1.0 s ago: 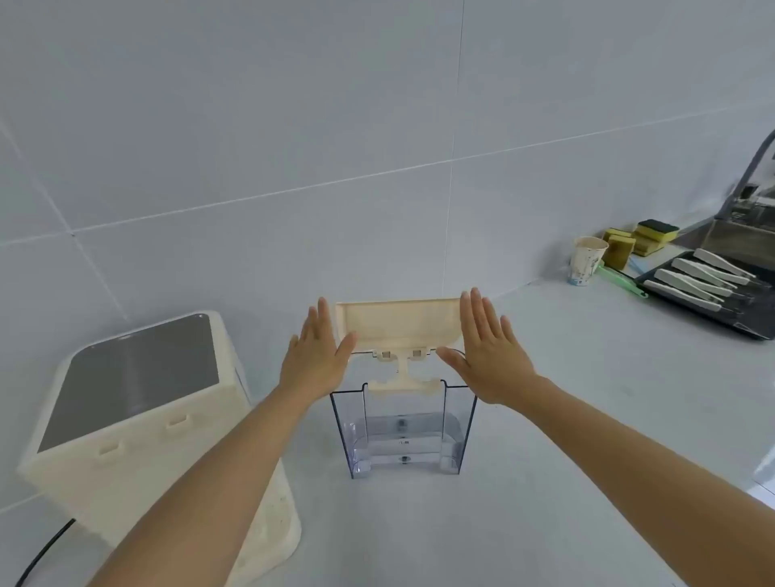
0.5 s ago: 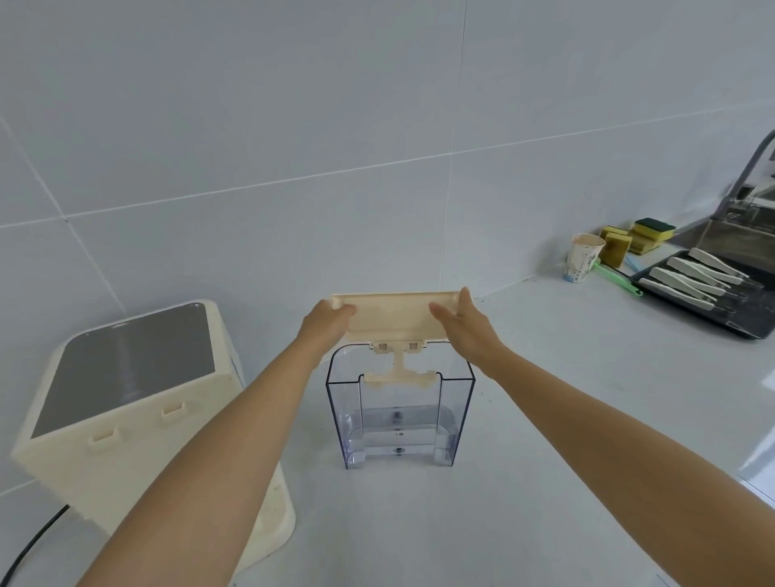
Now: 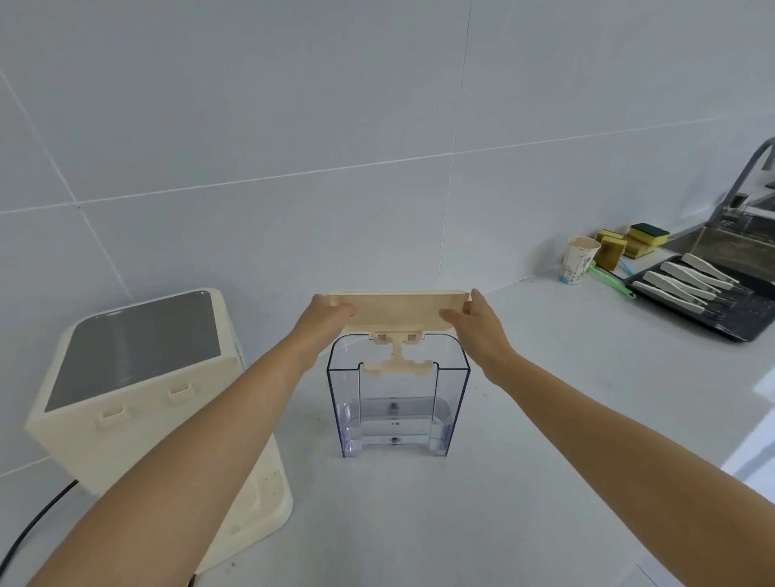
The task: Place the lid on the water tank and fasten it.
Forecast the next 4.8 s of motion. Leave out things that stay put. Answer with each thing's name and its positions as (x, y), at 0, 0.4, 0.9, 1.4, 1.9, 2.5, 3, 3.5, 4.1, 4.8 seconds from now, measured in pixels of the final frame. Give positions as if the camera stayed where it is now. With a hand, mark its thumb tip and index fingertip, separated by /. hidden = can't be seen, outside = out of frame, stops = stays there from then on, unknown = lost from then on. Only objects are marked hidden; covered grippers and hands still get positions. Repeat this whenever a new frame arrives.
cream tank lid: (397, 311) (398, 327) (398, 349) (397, 354) (391, 351) (392, 351) (395, 372) (397, 376) (399, 368) (379, 377)
clear plastic water tank: (397, 404) (397, 404) (397, 404) (397, 404) (398, 409) (398, 411) (402, 440) (394, 453) (396, 485) (388, 441)
left hand: (352, 306)/(345, 305) (350, 336)/(332, 326) (328, 389)/(324, 348) (339, 411)/(325, 357) (370, 400)/(317, 379) (387, 359)/(321, 368) (393, 355)/(373, 342) (395, 353)/(392, 347) (436, 419)/(413, 374) (377, 411)/(382, 368)
right hand: (441, 309)/(449, 305) (450, 342)/(453, 331) (456, 379)/(457, 354) (453, 393)/(459, 363) (436, 347)/(454, 331) (421, 345)/(435, 344) (403, 386)/(435, 393) (407, 396)/(437, 419) (375, 336)/(378, 319) (393, 338)/(392, 335)

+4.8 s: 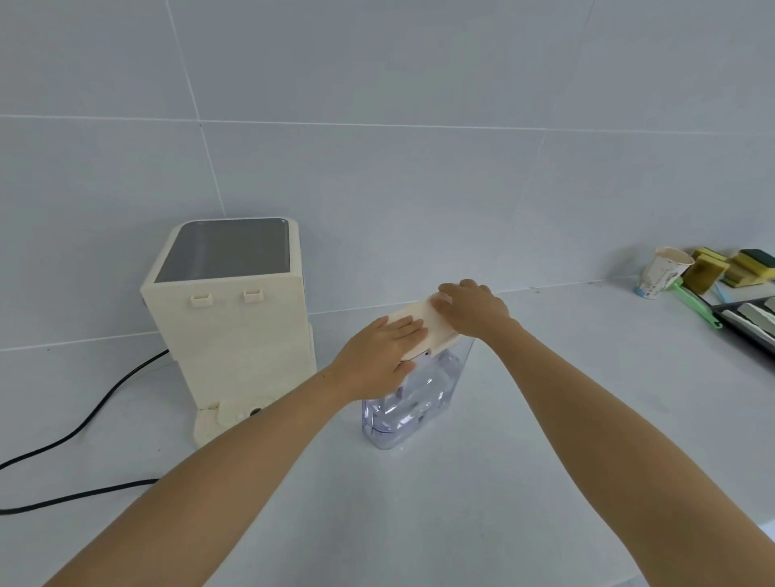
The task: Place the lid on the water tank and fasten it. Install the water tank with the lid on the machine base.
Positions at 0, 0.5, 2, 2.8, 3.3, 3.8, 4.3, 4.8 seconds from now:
cream tank lid: (421, 327) (419, 318) (422, 320) (286, 242) (215, 230) (213, 237) (219, 257) (224, 281)
clear plastic water tank: (415, 393) (413, 381) (412, 381) (292, 333) (230, 324) (223, 329) (229, 343) (231, 360)
left hand: (413, 355)/(426, 319) (378, 332)/(387, 297) (386, 367)/(367, 319) (247, 326)/(218, 284) (177, 319)/(149, 267) (168, 323)/(157, 271) (177, 338)/(165, 287) (185, 354)/(166, 314)
right hand: (442, 296)/(441, 295) (463, 323)/(451, 308) (437, 386)/(461, 349) (330, 329)/(348, 297) (267, 316)/(289, 282) (257, 325)/(263, 290) (259, 336)/(276, 296) (261, 351)/(282, 303)

